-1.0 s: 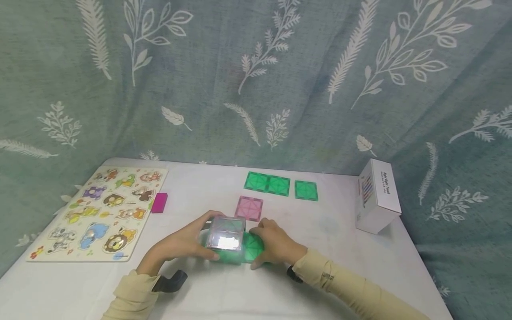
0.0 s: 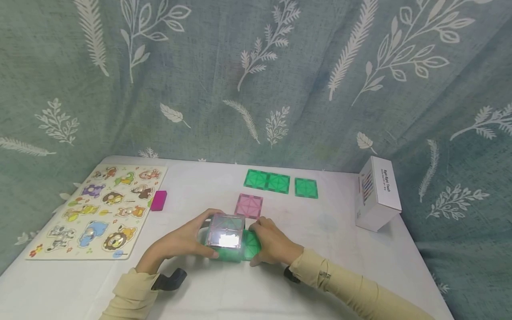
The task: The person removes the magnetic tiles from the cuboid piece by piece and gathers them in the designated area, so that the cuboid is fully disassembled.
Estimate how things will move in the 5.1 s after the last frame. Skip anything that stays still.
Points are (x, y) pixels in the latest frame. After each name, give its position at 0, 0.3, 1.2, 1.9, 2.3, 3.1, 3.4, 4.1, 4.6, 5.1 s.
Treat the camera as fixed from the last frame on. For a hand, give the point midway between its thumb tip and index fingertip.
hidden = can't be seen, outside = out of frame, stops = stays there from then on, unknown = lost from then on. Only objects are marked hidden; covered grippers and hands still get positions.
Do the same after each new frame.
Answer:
green square magnetic tile: (252, 244) (252, 244) (251, 245) (255, 246) (258, 251) (271, 248) (277, 235) (287, 215) (284, 212) (280, 211)
right hand: (240, 247) (240, 246) (240, 246) (241, 243) (242, 241) (258, 234) (266, 222) (279, 203) (277, 201) (274, 204)

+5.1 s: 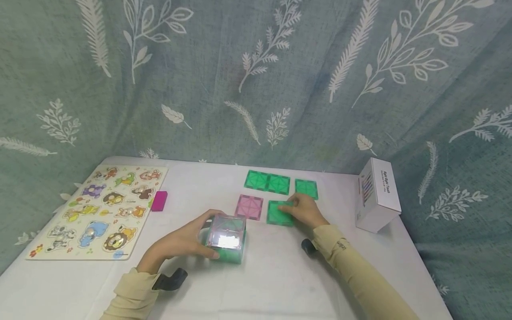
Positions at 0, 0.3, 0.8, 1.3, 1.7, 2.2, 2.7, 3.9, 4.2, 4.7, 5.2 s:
right hand: (274, 205) (274, 204) (275, 205) (275, 205) (274, 205) (276, 204) (268, 208) (213, 237) stops

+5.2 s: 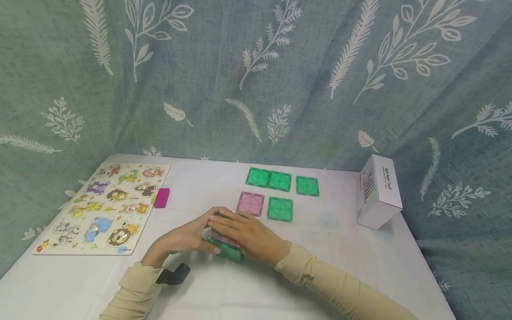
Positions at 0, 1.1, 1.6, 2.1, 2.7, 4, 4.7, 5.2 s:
pink square magnetic tile: (228, 232) (234, 222) (252, 210) (274, 205) (301, 205) (313, 212) stops
right hand: (212, 231) (216, 216) (231, 204) (257, 200) (286, 194) (304, 200) (304, 204) (304, 205)

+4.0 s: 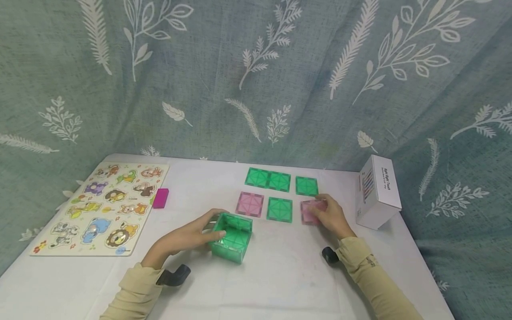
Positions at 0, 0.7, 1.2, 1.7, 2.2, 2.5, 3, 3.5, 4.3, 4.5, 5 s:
green magnetic tile cuboid: (230, 237) (231, 238) (230, 238) (229, 239) (225, 243) (225, 244) (224, 245) (221, 249) (218, 251) stops
green square magnetic tile: (236, 223) (236, 223) (236, 224) (235, 225) (234, 228) (233, 229) (232, 230) (230, 233) (227, 235) stops
green square magnetic tile: (226, 252) (227, 252) (226, 252) (225, 253) (220, 258) (219, 259) (218, 260) (213, 263) stops
left hand: (218, 223) (217, 223) (217, 223) (215, 225) (212, 229) (212, 231) (212, 230) (206, 233) stops
right hand: (304, 201) (304, 204) (303, 206) (303, 206) (303, 204) (297, 201) (269, 207) (244, 220) (213, 231) (209, 231) (211, 236)

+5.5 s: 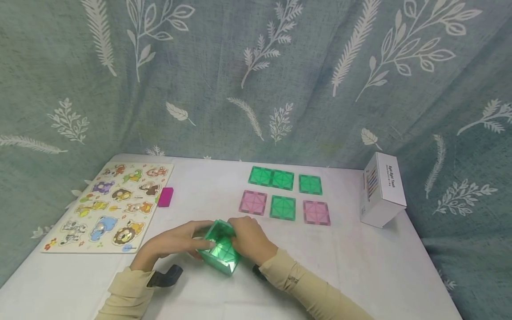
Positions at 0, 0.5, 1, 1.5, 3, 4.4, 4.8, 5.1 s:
green magnetic tile cuboid: (220, 249) (220, 249) (220, 249) (220, 249) (219, 252) (200, 252) (197, 252) (195, 253)
green square magnetic tile: (227, 230) (227, 231) (228, 231) (228, 230) (239, 218) (243, 233) stops
green square magnetic tile: (216, 262) (216, 262) (216, 263) (216, 263) (212, 264) (194, 265) (192, 266) (190, 265)
left hand: (209, 234) (209, 234) (208, 234) (208, 234) (202, 236) (184, 237) (181, 237) (179, 236)
right hand: (224, 235) (223, 234) (224, 235) (224, 236) (226, 222) (231, 225) stops

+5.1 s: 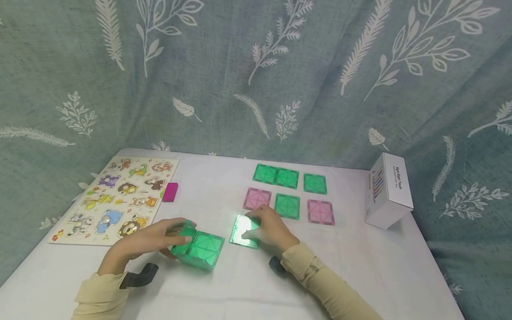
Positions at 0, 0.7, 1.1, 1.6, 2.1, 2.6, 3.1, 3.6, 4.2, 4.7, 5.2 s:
right hand: (234, 225) (235, 226) (230, 218) (208, 232) (194, 254) (178, 266) (178, 264) (181, 263) stops

